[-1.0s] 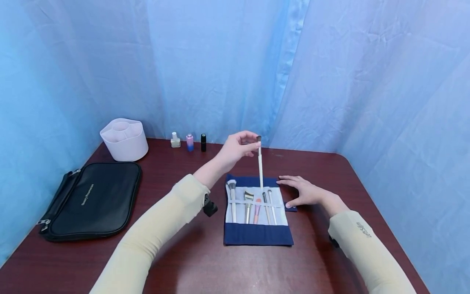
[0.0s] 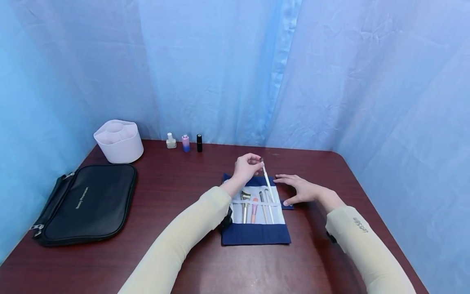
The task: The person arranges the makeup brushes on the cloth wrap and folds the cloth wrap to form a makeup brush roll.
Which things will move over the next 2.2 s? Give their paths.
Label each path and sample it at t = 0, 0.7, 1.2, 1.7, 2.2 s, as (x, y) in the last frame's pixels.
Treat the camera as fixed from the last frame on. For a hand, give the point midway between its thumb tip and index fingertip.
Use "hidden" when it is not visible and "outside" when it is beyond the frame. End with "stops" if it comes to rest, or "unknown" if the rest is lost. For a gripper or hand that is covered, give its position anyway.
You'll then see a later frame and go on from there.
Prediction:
thin white makeup brush: (268, 181) (272, 194) (275, 202) (277, 206) (276, 207)
left hand: (266, 161) (269, 174) (271, 184) (273, 194) (264, 185)

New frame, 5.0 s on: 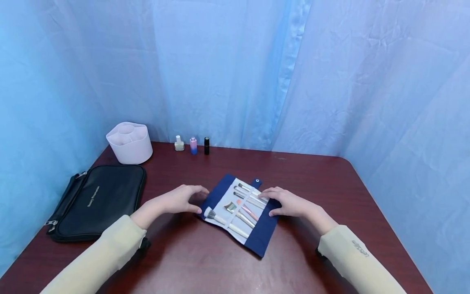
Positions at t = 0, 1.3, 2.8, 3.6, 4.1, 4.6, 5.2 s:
thin white makeup brush: (253, 192) (242, 187) (238, 186) stops
navy cloth brush wrap: (241, 212) (237, 208) (236, 207) (235, 201) stops
left hand: (210, 201) (212, 210) (205, 225) (208, 200) (212, 196) (219, 211) (213, 206)
right hand: (266, 203) (261, 204) (265, 227) (265, 204) (262, 202) (262, 202) (266, 210)

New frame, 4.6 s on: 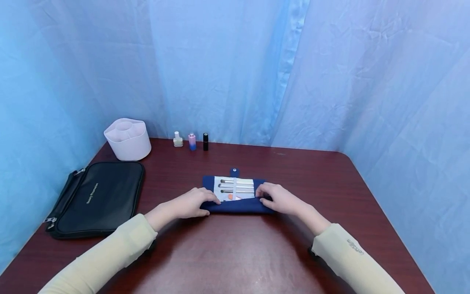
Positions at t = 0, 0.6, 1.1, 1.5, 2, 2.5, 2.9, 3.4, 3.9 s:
navy cloth brush wrap: (235, 197) (235, 196) (235, 189) (236, 184) (235, 183) (236, 183) (238, 189) stops
left hand: (219, 208) (213, 202) (211, 185) (212, 177) (212, 175) (224, 176) (224, 187) (224, 187) unknown
right hand: (262, 198) (266, 206) (265, 189) (262, 179) (261, 177) (261, 177) (261, 181) (243, 179) (240, 178)

